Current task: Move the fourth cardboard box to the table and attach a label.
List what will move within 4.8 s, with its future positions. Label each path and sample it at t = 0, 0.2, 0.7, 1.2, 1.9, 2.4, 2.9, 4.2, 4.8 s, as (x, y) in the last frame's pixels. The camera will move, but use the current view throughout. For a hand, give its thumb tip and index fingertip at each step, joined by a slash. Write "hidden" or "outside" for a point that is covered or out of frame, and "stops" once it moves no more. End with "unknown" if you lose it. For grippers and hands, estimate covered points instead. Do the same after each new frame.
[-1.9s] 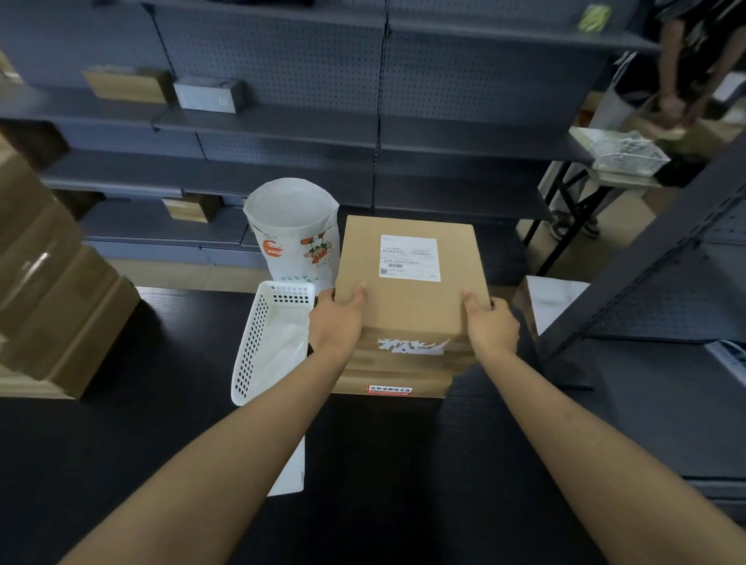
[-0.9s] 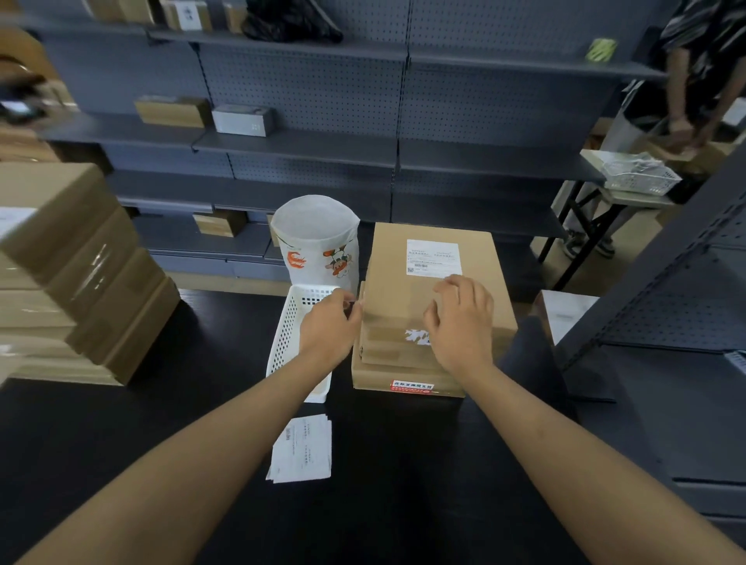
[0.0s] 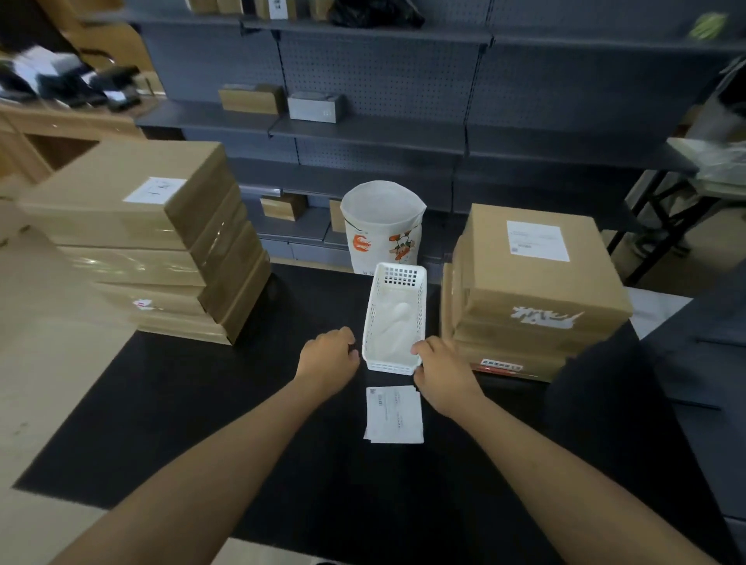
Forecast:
cardboard box with handwritten corner note: (134, 192) (134, 192) (134, 192) (134, 192) (134, 192) (173, 198) (167, 195) (281, 339) (286, 393)
left hand: (354, 345)/(351, 340) (326, 348)/(325, 339) (251, 344)/(251, 334) (137, 333)/(140, 324) outside (56, 172)/(63, 180) (54, 170)/(62, 179) (197, 335)/(194, 329) (215, 397)/(209, 385)
right hand: (419, 359)/(410, 340) (388, 366)/(383, 349) (309, 354)/(309, 340) (194, 355)/(201, 341) (168, 186)/(188, 206) (169, 181)/(186, 194) (167, 182)/(185, 195) (325, 361)/(337, 366) (327, 424)/(341, 424)

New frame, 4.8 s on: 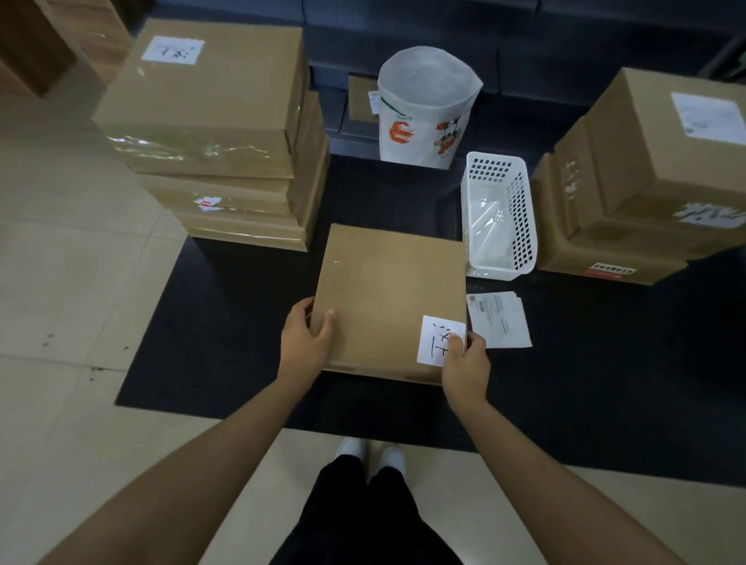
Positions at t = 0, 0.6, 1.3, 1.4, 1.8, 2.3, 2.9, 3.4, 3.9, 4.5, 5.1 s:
white printed shipping label: (499, 319) (499, 319) (499, 319) (499, 319) (499, 319) (499, 319) (503, 318) (536, 284) (518, 219) (406, 216) (403, 221)
left hand: (333, 310)/(315, 297) (338, 315)/(316, 301) (428, 297)/(430, 273) (446, 297)/(449, 277) (511, 312)/(510, 289) (505, 327)/(493, 299) (509, 338)/(502, 322) (539, 304)/(534, 295) (531, 245)/(523, 236) (389, 235)/(392, 222) (390, 241)/(398, 230)
right hand: (455, 334)/(462, 332) (453, 335)/(461, 333) (478, 319)/(488, 296) (490, 316)/(499, 293) (548, 326)/(546, 296) (524, 333)/(516, 301) (531, 337)/(527, 325) (557, 291)/(556, 288) (541, 240)/(529, 241) (400, 231)/(393, 236) (401, 236)/(393, 242)

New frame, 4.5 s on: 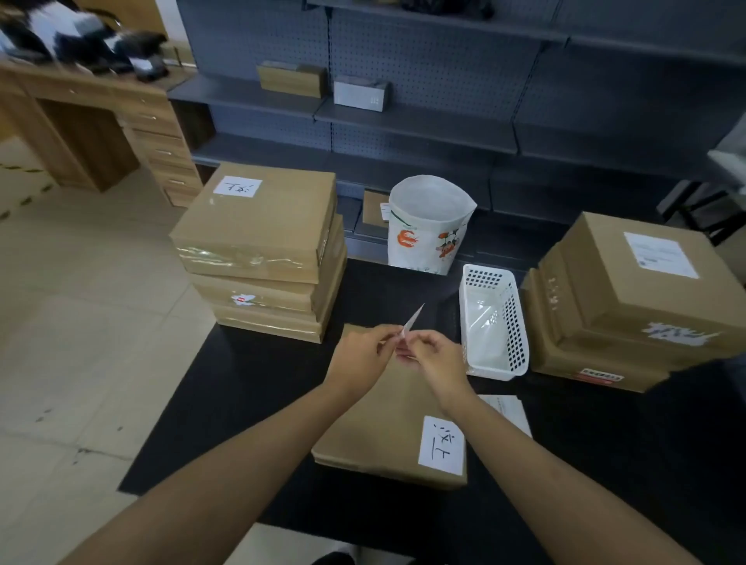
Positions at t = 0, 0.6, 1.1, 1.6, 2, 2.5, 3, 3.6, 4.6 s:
white printed shipping label: (411, 322) (410, 326) (416, 345) (407, 365) (407, 343) (408, 331) (374, 343) (413, 320) (450, 308)
left hand: (397, 338)/(399, 326) (398, 343)/(405, 333) (407, 345)/(412, 341) (406, 338)/(416, 340) (404, 335)/(409, 330) (367, 320)/(378, 325) (353, 325)/(360, 328) (403, 300)/(410, 304) (441, 290)/(446, 290)
right hand: (406, 334)/(400, 339) (407, 339)/(400, 343) (411, 342)/(405, 345) (410, 339)/(411, 344) (411, 332)/(406, 335) (445, 337)/(433, 336) (519, 349)/(501, 349) (517, 323)/(512, 325) (504, 313)/(503, 335)

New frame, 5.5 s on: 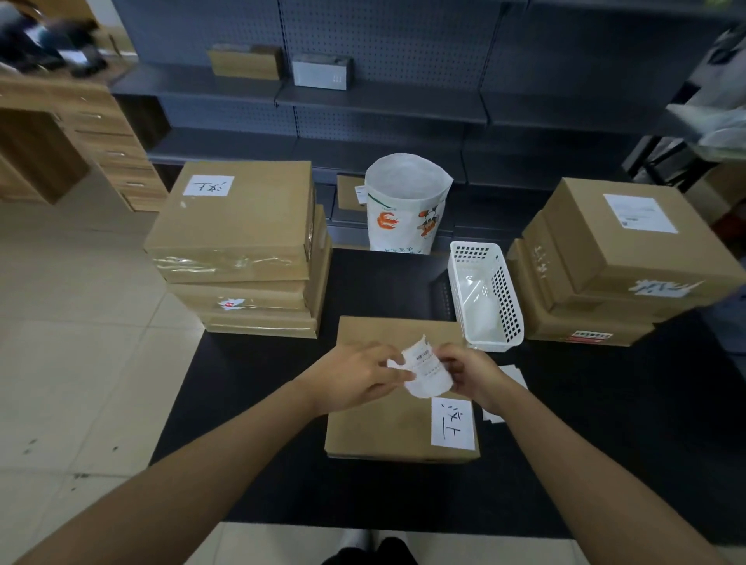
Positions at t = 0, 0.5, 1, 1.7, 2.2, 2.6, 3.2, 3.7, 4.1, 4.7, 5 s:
white printed shipping label: (422, 369) (399, 366) (399, 362) (395, 362) (394, 363) (393, 364) (396, 355) (397, 369) stops
left hand: (397, 384)/(409, 379) (361, 399)/(375, 385) (357, 404)/(373, 384) (379, 373)/(384, 363) (389, 366)/(387, 337) (395, 369)/(389, 339) (397, 386)/(393, 353) (370, 375)/(353, 355) (395, 412)/(388, 379) (364, 393)/(334, 364) (348, 395)/(317, 381)
right hand: (431, 351)/(426, 360) (431, 358)/(428, 362) (428, 354)/(424, 359) (413, 355)/(416, 339) (397, 363)/(408, 351) (392, 372)/(399, 346) (389, 392)/(395, 354) (406, 382)/(433, 355) (392, 410)/(399, 381) (421, 397)/(439, 368) (464, 405)/(488, 404)

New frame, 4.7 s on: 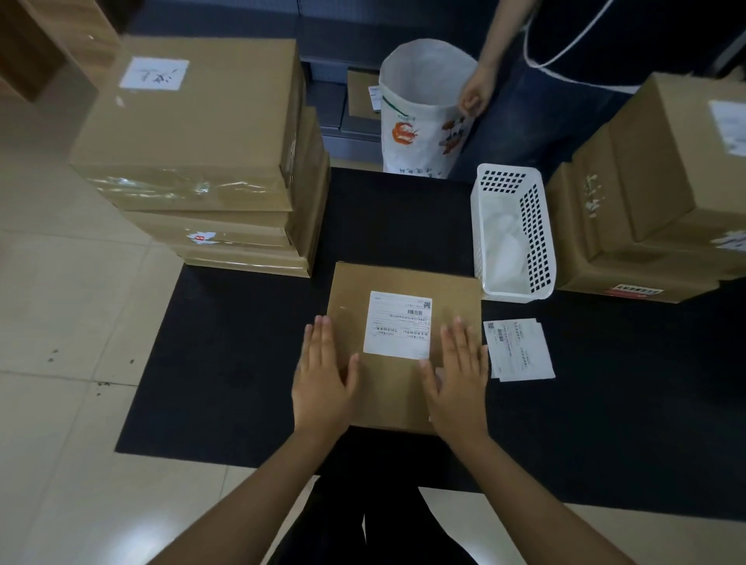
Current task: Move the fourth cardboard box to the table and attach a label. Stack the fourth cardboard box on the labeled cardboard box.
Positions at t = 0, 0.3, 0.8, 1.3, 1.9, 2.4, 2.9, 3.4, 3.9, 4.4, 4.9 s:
cardboard box with handwritten corner note: (402, 347) (402, 347) (397, 348) (402, 344) (566, 388) (618, 398) outside outside (670, 129) (657, 128) (669, 120)
left hand: (356, 351)/(324, 315) (339, 352)/(305, 331) (335, 361)/(315, 349) (339, 366)/(316, 348) (560, 438)/(516, 410) (649, 454)/(592, 423) outside outside outside/(727, 100) outside/(739, 105) (714, 134)/(691, 167)
right hand: (423, 357)/(448, 324) (473, 368)/(499, 365) (459, 374)/(466, 378) (477, 378)/(481, 376) (728, 458)/(696, 442) outside outside outside outside outside outside

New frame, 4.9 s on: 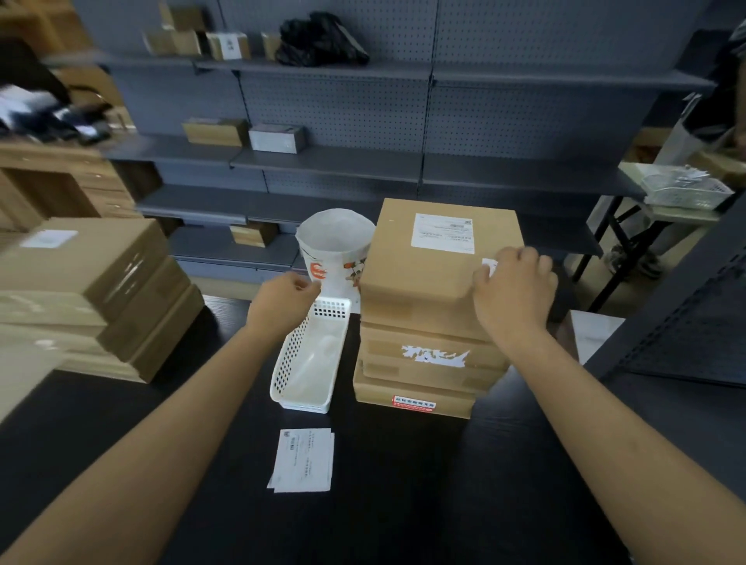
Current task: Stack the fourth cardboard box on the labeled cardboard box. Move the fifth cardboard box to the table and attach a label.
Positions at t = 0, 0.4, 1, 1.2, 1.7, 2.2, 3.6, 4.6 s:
cardboard box with handwritten corner note: (443, 266) (485, 262) stops
taped cardboard box with handwritten note: (76, 266) (76, 266) (76, 266) (76, 266) (76, 266) (101, 271) (179, 312) (171, 456)
left hand: (319, 278)/(311, 299) (202, 337)/(207, 322) (79, 378)/(91, 364) (24, 371)/(37, 358) outside outside (71, 296)/(86, 294) (91, 462)/(93, 444)
right hand: (491, 262)/(506, 259) (258, 344)/(268, 329) (137, 388)/(155, 369) (89, 383)/(109, 364) (3, 350)/(25, 345) (61, 254)/(98, 253) (182, 318)/(206, 322) (194, 477)/(230, 470)

